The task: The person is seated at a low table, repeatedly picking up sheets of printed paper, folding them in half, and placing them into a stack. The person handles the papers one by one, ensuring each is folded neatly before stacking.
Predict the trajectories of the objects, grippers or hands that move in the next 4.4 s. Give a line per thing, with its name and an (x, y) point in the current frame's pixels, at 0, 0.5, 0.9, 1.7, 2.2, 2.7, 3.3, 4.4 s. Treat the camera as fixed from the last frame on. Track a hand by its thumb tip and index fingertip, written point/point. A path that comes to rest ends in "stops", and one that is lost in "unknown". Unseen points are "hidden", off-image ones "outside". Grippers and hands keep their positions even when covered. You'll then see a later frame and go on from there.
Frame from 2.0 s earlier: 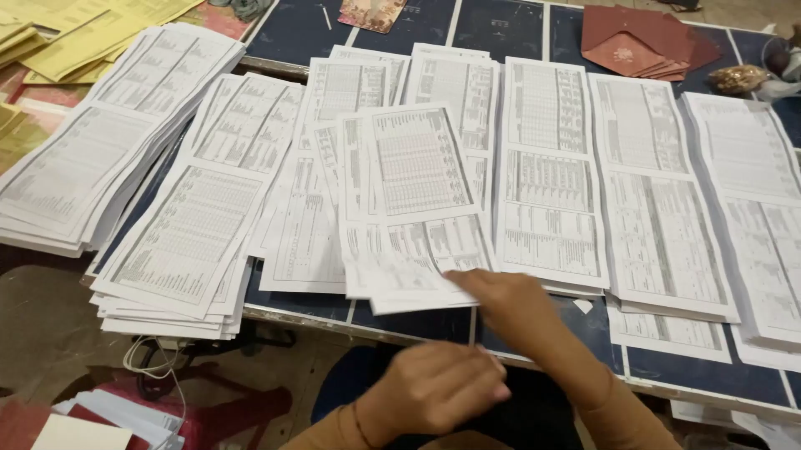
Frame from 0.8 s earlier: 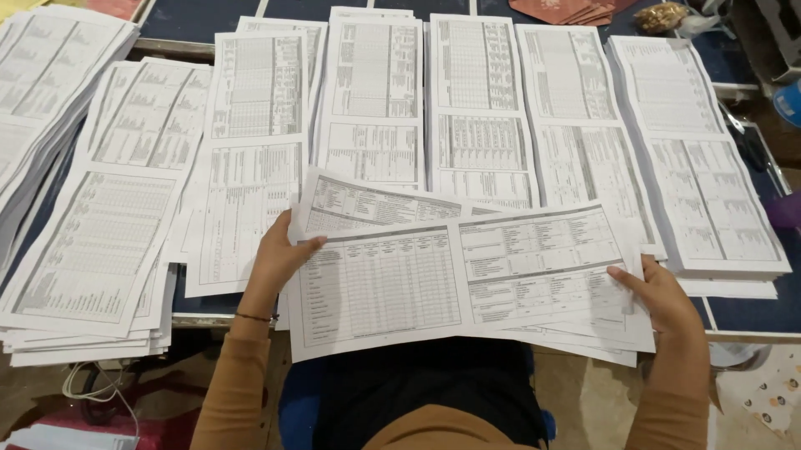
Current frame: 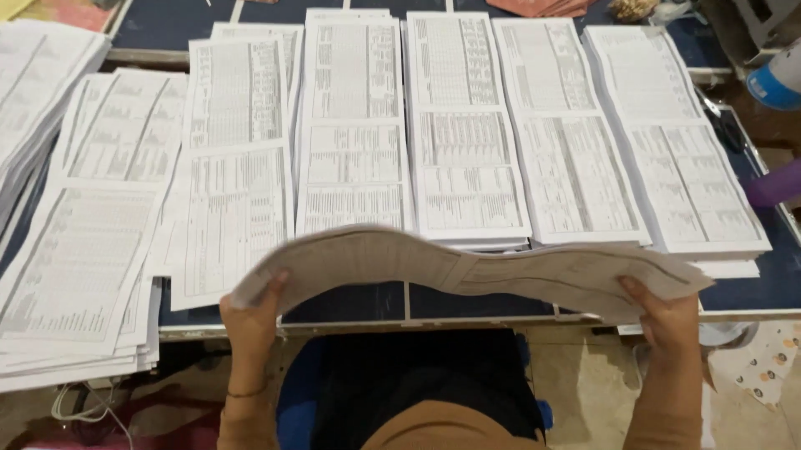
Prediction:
set of long printed sheets: (461, 266) (459, 289) (455, 263) (470, 216) (466, 242) (459, 280) (373, 232) (58, 193)
left hand: (285, 277)/(282, 289) (290, 270)/(288, 269) (308, 234)/(299, 234) (277, 244)/(247, 221) (292, 277)/(288, 269) (307, 277)/(307, 270) (255, 248)/(258, 256) (36, 319)/(42, 339)
right hand: (625, 282)/(646, 258) (621, 284)/(642, 275) (608, 257)/(612, 258) (672, 260)/(699, 234) (627, 278)/(658, 263) (607, 287)/(629, 262) (614, 231)/(603, 223) (558, 260)/(551, 252)

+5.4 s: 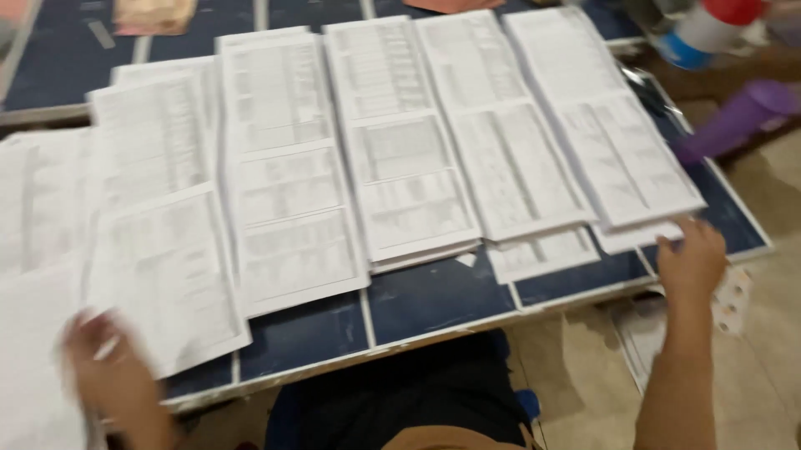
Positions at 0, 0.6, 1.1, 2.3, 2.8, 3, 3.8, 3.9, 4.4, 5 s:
set of long printed sheets: (595, 98) (627, 120) (595, 112) (521, 133) (461, 139) (459, 152) (455, 160) (455, 160) (457, 163) (462, 163)
left hand: (110, 316)/(85, 313) (565, 249)/(553, 203) (539, 243)/(544, 234) (429, 253)/(436, 237) (430, 260)/(437, 257) (432, 256)/(432, 258) (429, 269)/(428, 263) (430, 274)/(429, 263) (438, 278)/(432, 277) (435, 273)/(433, 275)
right hand: (663, 238)/(670, 217) (684, 240)/(674, 226) (622, 194)/(607, 187) (587, 170)/(585, 153) (474, 230)/(455, 220) (469, 237)/(456, 229) (446, 266)/(446, 266) (446, 267)/(449, 267) (451, 273)/(456, 270) (447, 275)/(459, 269)

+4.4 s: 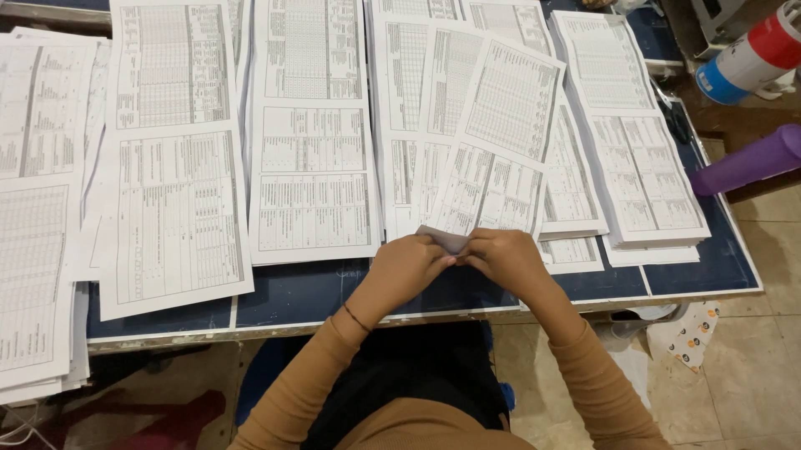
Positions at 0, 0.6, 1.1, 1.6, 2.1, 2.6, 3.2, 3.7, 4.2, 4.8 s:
set of long printed sheets: (493, 150) (496, 151) (496, 145) (470, 131) (385, 128) (340, 140) (312, 127) (237, 154) (240, 162) (241, 197)
left hand: (451, 262)/(443, 262) (446, 258)/(442, 259) (457, 252)/(467, 243) (338, 284)/(344, 239) (332, 268)/(339, 260) (328, 269)/(334, 261) (149, 289)/(154, 277) (173, 298)/(185, 293) (137, 307)/(148, 299) (242, 313)/(241, 315)
right hand: (461, 260)/(466, 258) (457, 261)/(468, 258) (471, 255)/(469, 252) (489, 174)/(507, 143) (349, 211)/(331, 204) (357, 262)/(330, 239) (360, 160)/(362, 147) (263, 235)/(236, 224) (287, 210)/(268, 197) (288, 318)/(251, 302)

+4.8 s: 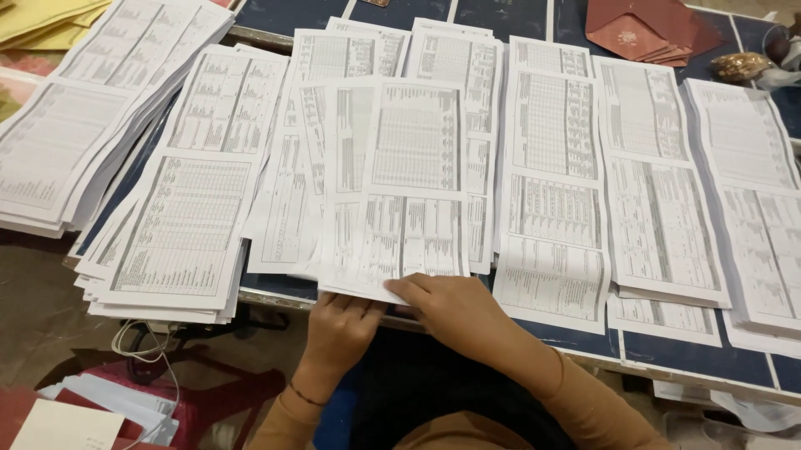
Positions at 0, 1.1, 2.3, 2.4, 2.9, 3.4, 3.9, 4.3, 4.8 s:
set of long printed sheets: (403, 194) (532, 276) (554, 301) (556, 293) (549, 293) (548, 328) (564, 276) (552, 278) (459, 257)
left hand: (382, 290)/(381, 291) (346, 210)/(384, 230) (358, 294)/(354, 280) (356, 287)/(337, 305) (393, 252)/(374, 244) (392, 293)/(377, 276) (401, 290)/(390, 271) (401, 291)/(395, 278) (313, 252)/(306, 274)
right hand: (415, 304)/(389, 283) (675, 312)/(703, 264) (710, 347)/(743, 333) (713, 343)/(753, 330) (697, 325)/(696, 322) (677, 353)/(693, 333) (685, 356)/(706, 335) (681, 363)/(708, 339) (643, 295)/(636, 274)

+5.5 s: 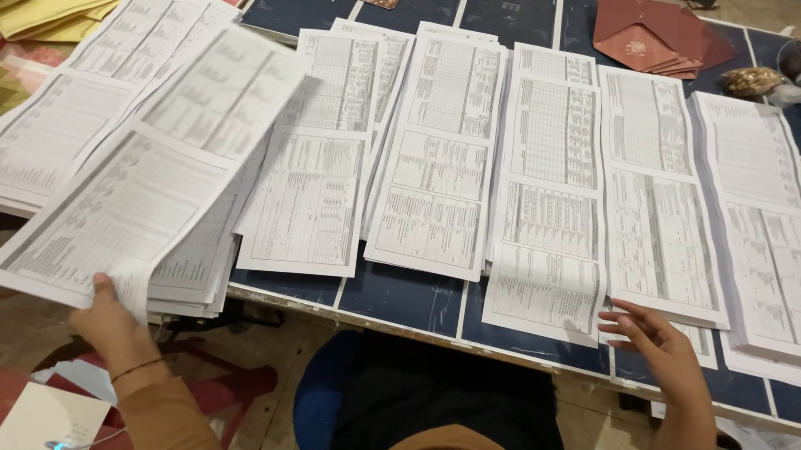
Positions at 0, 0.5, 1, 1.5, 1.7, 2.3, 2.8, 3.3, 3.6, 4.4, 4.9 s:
set of long printed sheets: (173, 150) (196, 146) (204, 142) (211, 147) stops
set of long printed sheets: (758, 204) (758, 204) (758, 204) (758, 204) (758, 204) (773, 234) (752, 196) (762, 230) (749, 225) (730, 220) (714, 218)
left hand: (102, 276)/(89, 275) (122, 244)/(111, 259) (117, 242)/(128, 262) (366, 217)/(370, 205) (583, 285)/(601, 280) (671, 326)/(689, 297) (652, 312)/(653, 304) (652, 305)/(653, 303) (665, 312)/(664, 303) (645, 315)/(653, 315) (533, 336)/(546, 311)
right hand: (620, 319)/(611, 303) (608, 321)/(599, 305) (610, 327)/(599, 311) (797, 365)/outside (781, 363)/(784, 318) outside (746, 300)/(729, 277) (687, 320)/(683, 312) (681, 312)/(683, 316) (667, 332)/(672, 308) (690, 302)/(675, 287)

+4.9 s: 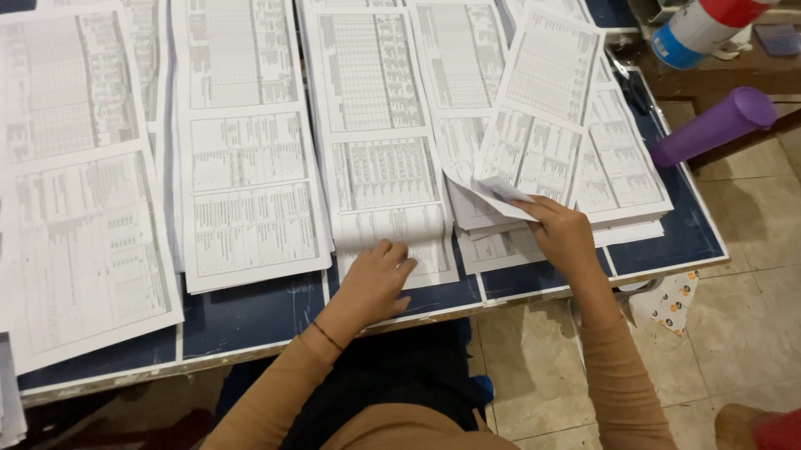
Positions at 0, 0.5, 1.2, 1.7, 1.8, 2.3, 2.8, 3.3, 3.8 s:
set of long printed sheets: (532, 122) (512, 123) (454, 118) (413, 137) (416, 136) (400, 122) (303, 124) (295, 143) (291, 149)
left hand: (406, 299)/(410, 269) (393, 266)/(400, 258) (394, 268)/(402, 263) (398, 260)/(402, 251) (371, 256)/(384, 246) (284, 294)/(279, 244) (253, 273)/(257, 266) (241, 279)/(239, 274) (200, 290)/(197, 281)
right hand: (527, 214)/(511, 205) (535, 179)/(522, 168) (428, 235)/(400, 226) (424, 261)/(403, 239) (435, 248)/(413, 237) (413, 144)/(418, 132) (282, 247)/(260, 234) (284, 273)/(270, 268) (279, 268)/(278, 268)

